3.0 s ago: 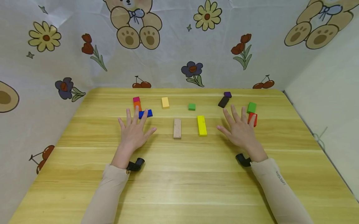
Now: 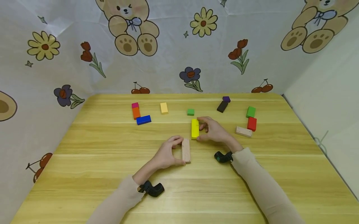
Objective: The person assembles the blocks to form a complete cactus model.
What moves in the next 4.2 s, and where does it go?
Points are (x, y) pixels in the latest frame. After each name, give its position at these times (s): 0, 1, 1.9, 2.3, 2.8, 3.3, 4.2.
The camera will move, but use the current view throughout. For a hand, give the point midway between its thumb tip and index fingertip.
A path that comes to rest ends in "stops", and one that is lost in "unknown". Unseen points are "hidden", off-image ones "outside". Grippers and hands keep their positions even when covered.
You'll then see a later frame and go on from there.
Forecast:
long natural wood block: (186, 151) (191, 157) stops
long yellow block: (195, 129) (189, 132) stops
left hand: (187, 150) (192, 158) (192, 158) (192, 158) (192, 147) (193, 150) unknown
right hand: (199, 129) (193, 131) (194, 134) (194, 133) (199, 119) (196, 108) (195, 112)

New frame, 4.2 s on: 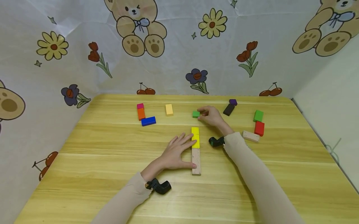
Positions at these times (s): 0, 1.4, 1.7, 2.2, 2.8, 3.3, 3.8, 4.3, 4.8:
small green block: (196, 114) (195, 123) stops
right hand: (200, 114) (200, 123) (199, 122) (199, 123) (201, 118) (210, 113) (242, 121) (265, 134) (262, 137)

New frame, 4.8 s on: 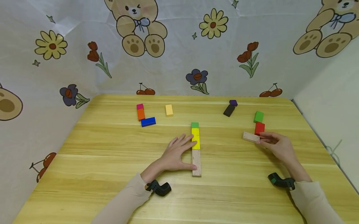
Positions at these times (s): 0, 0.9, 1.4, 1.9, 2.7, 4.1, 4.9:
shorter natural wood block: (251, 138) (251, 138) (248, 137) (231, 133) (209, 135) stops
right hand: (262, 138) (261, 140) (259, 139) (240, 135) (217, 136) (216, 137) (264, 119)

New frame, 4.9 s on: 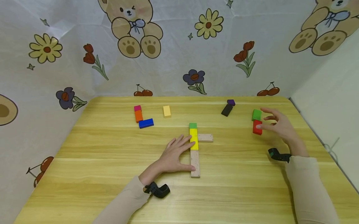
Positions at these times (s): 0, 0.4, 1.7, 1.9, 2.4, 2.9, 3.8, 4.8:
red block: (257, 128) (257, 128) (258, 127) (258, 127) (258, 128) (251, 123) (213, 124) (210, 128)
right hand: (261, 118) (264, 123) (264, 127) (264, 127) (265, 127) (257, 123) (217, 125) (215, 128)

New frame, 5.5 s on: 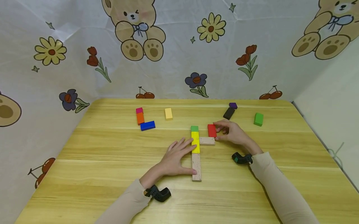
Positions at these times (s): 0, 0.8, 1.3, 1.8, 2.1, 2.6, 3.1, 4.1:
larger green block: (259, 119) (259, 119) (259, 119) (259, 119) (259, 119) (257, 119) (256, 120) (245, 113)
right hand: (217, 131) (225, 125) (256, 114) (263, 116) (263, 117) (262, 119) (262, 119) (251, 113)

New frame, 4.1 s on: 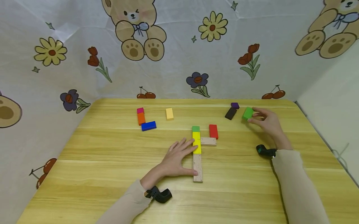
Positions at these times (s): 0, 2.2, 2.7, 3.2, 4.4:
larger green block: (247, 113) (213, 119) stops
right hand: (253, 114) (217, 119) (217, 120) (217, 120) (217, 133)

